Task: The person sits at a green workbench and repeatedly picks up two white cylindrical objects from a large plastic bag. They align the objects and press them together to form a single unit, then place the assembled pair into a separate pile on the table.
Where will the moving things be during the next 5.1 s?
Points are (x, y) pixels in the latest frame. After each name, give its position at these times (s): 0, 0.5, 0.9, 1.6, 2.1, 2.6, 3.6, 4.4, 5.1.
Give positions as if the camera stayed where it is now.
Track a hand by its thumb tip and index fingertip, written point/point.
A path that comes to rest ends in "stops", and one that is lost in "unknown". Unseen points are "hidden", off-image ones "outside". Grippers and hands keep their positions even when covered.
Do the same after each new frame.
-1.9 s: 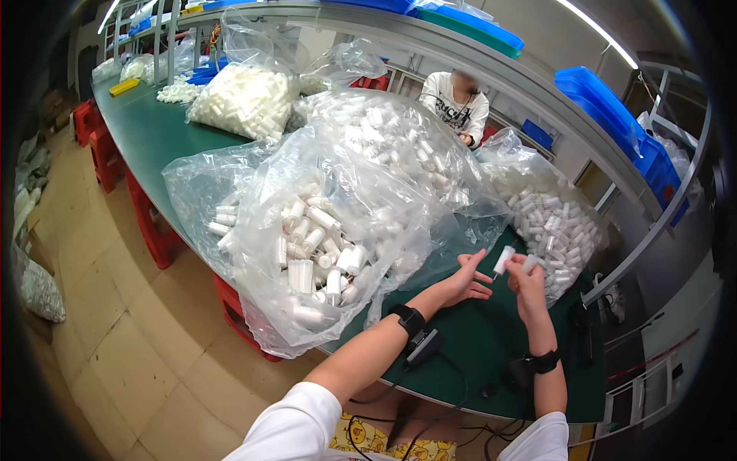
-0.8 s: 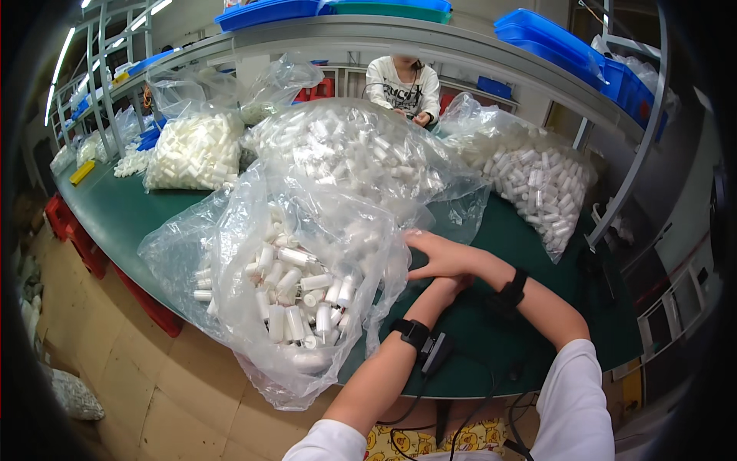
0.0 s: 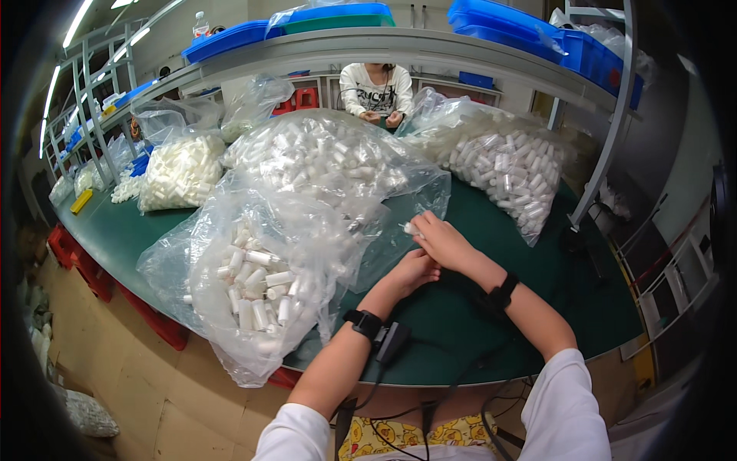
white cylinder with wire leads: (411, 229) (429, 260) (430, 250) (435, 248) (437, 259) (436, 266) (433, 250) (432, 258) (437, 252)
white cylinder with wire leads: hidden (443, 261) (466, 230) (466, 252) (467, 266) (475, 270) (467, 259) stops
left hand: (435, 252)/(441, 257) (428, 246)/(433, 253) (428, 244)/(431, 248) (434, 244)/(440, 246) (436, 252)/(447, 256) (445, 255)/(440, 269) (436, 235)/(445, 244) (430, 245)/(444, 254) (442, 251)/(450, 239)
right hand: (417, 240)/(416, 228) (439, 263)/(430, 250) (457, 224)/(460, 216) (471, 254)/(461, 248) (472, 246)/(462, 268) (467, 259)/(477, 274) (469, 256)/(460, 253) (475, 250)/(467, 267) (475, 251)/(454, 263)

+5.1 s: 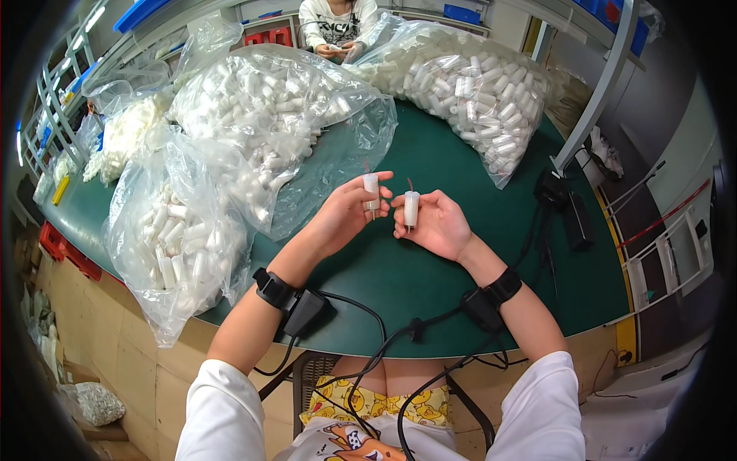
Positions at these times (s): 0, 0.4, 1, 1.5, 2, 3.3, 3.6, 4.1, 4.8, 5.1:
white cylinder with wire leads: (371, 191) (369, 191) (365, 201) (358, 200) (363, 209) (383, 194) (391, 196) (405, 200) hidden hidden
white cylinder with wire leads: (411, 209) (423, 204) (425, 207) (425, 213) (428, 214) (419, 210) (421, 210) (434, 188) hidden hidden
left hand: (374, 191)/(390, 176) (386, 194)/(379, 191) (365, 181)/(369, 206) (361, 181)/(364, 206) (371, 192)/(365, 215) (395, 198)/(395, 190) (409, 210)/(409, 205) (392, 171)/(410, 183) (384, 181)/(393, 192) (393, 193)/(398, 200)
right hand: (422, 191)/(395, 205) (412, 196)/(412, 203) (430, 187)/(423, 212) (422, 191)/(425, 220) (420, 196)/(433, 223) (405, 226)/(399, 204) (401, 230)/(396, 207) (412, 196)/(414, 187) (150, 210)/(169, 205) (174, 174)/(168, 138)

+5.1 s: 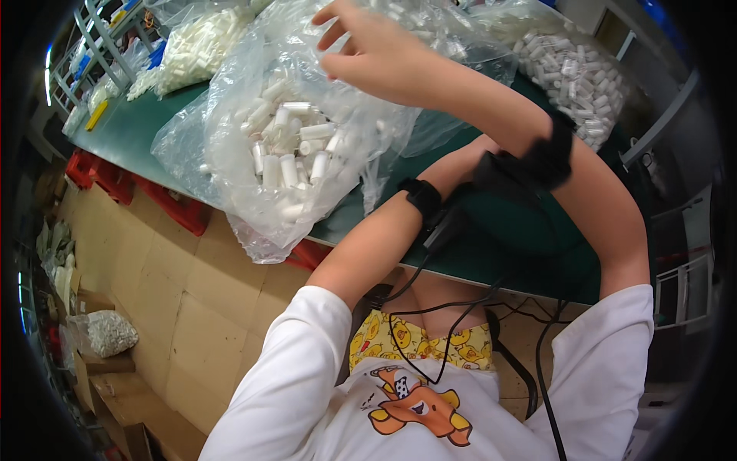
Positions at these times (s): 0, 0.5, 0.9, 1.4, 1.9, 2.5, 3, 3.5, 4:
white cylinder with wire leads: hidden hidden hidden hidden hidden hidden (536, 128) (525, 166) (529, 160)
large clear bag of white cylinders: (397, 40) (397, 40) (397, 40) (397, 40) (371, 31) (379, 43) stops
left hand: (508, 140)/(510, 148) (508, 152)/(513, 158) (510, 161)/(516, 168) (513, 165)/(516, 170) (511, 158)/(513, 162) (495, 143)/(497, 146) (490, 144)/(487, 141) (497, 157)/(499, 145) (494, 159)/(492, 149)
right hand: (332, 55)/(321, 20) (475, 96)/(466, 85) (409, 82)/(411, 37) (428, 108)/(422, 78) (392, 57)/(397, 39) (467, 124)/(453, 106) (549, 125)/(528, 121) (536, 166)/(527, 156) (530, 173)/(533, 166)

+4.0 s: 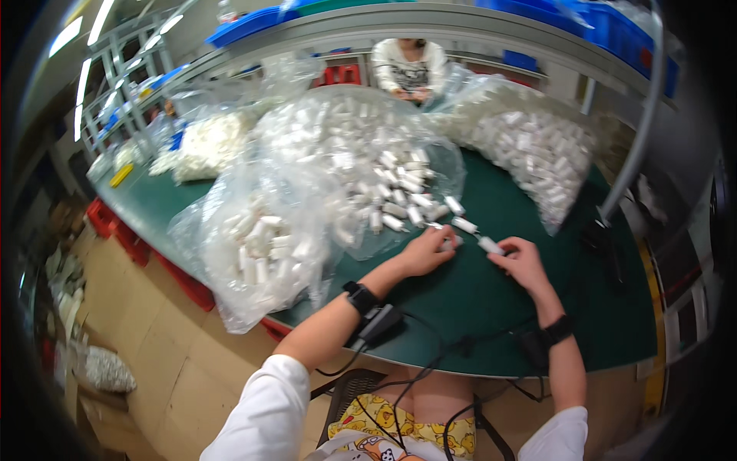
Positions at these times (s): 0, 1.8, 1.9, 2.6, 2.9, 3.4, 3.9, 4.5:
white cylinder with wire leads: (449, 243) hidden hidden (437, 227) (442, 226) (443, 226) (445, 231) (442, 233)
white cylinder with wire leads: (491, 247) (515, 259) (515, 258) (494, 248) (499, 254) (498, 255) (503, 252) (509, 262)
left hand: (453, 252)/(452, 242) (445, 219)/(437, 231) (444, 219)/(436, 231) (444, 214)/(446, 220) (446, 215)/(451, 218) (446, 214)/(458, 215) (450, 217)/(462, 219) (435, 215)/(464, 230)
right hand: (491, 258)/(496, 251) (510, 245)/(508, 255) (511, 245)/(506, 253) (494, 251)/(483, 238) (488, 256)/(492, 249) (485, 258)/(486, 255) (490, 252)/(496, 256) (503, 243)/(504, 260)

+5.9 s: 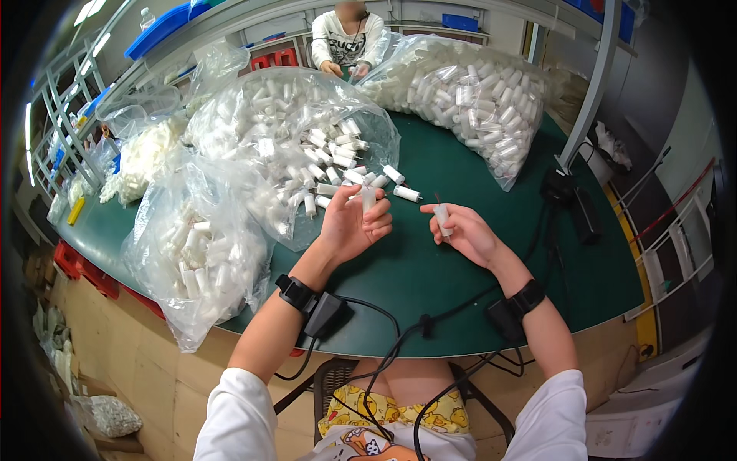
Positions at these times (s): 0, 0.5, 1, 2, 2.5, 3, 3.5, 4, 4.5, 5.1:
white cylinder with wire leads: (368, 201) (376, 204) (376, 207) (394, 217) (402, 212) (339, 176) hidden hidden hidden hidden
white cylinder with wire leads: (442, 219) (432, 220) (429, 222) (450, 222) (434, 219) (363, 186) hidden hidden hidden hidden
white cylinder with wire leads: (394, 174) (394, 174) (394, 174) (394, 174) (394, 174) (403, 172) (411, 171) (418, 169) (420, 169) (424, 184)
left hand: (361, 187)/(377, 197) (365, 185)/(386, 193) (374, 193)/(384, 199) (396, 213)/(397, 200) (396, 210)/(397, 197) (358, 176)/(387, 181) (373, 192)/(389, 200) (398, 223)/(403, 217) (399, 224)/(404, 219) (399, 205)/(405, 208)
right hand: (441, 220)/(425, 213) (429, 229)/(422, 213) (426, 233)/(421, 215) (429, 238)/(445, 223) (414, 227)/(417, 220) (332, 198)/(351, 206) (243, 149)/(247, 158) (414, 193)/(421, 179) (413, 174)/(423, 169) (418, 191)/(428, 177)

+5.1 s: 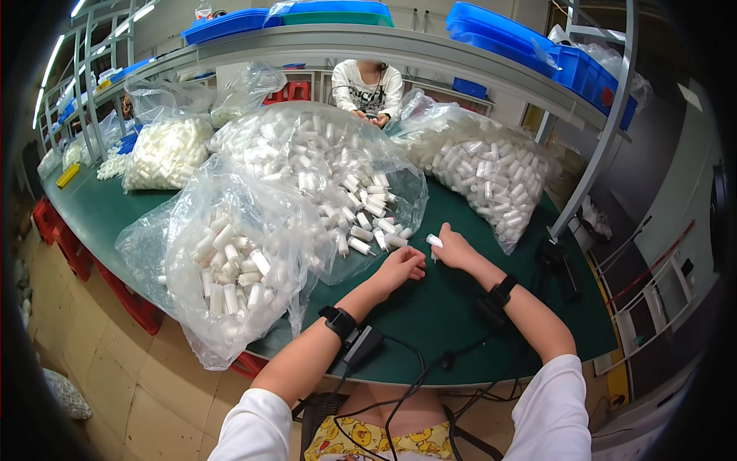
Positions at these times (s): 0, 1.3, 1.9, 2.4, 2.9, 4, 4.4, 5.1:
white cylinder with wire leads: (434, 241) (414, 262) (419, 256) (418, 254) (419, 257) (424, 261) (422, 260) (415, 264)
white cylinder with wire leads: (435, 254) (458, 272) (457, 271) (455, 264) (456, 266) (461, 266) (460, 263) (470, 266)
left hand: (420, 256)/(422, 259) (420, 248)/(422, 261) (416, 235)/(425, 250) (413, 239)/(432, 247) (415, 240)/(434, 251) (426, 245)/(430, 254) (415, 243)/(432, 256) (423, 251)/(416, 266)
right hand: (432, 247)/(441, 236) (445, 259)/(448, 276) (448, 256)/(440, 265) (456, 254)/(432, 251) (457, 252)/(432, 257) (455, 252)/(443, 262) (460, 251)/(438, 259) (458, 256)/(450, 266)

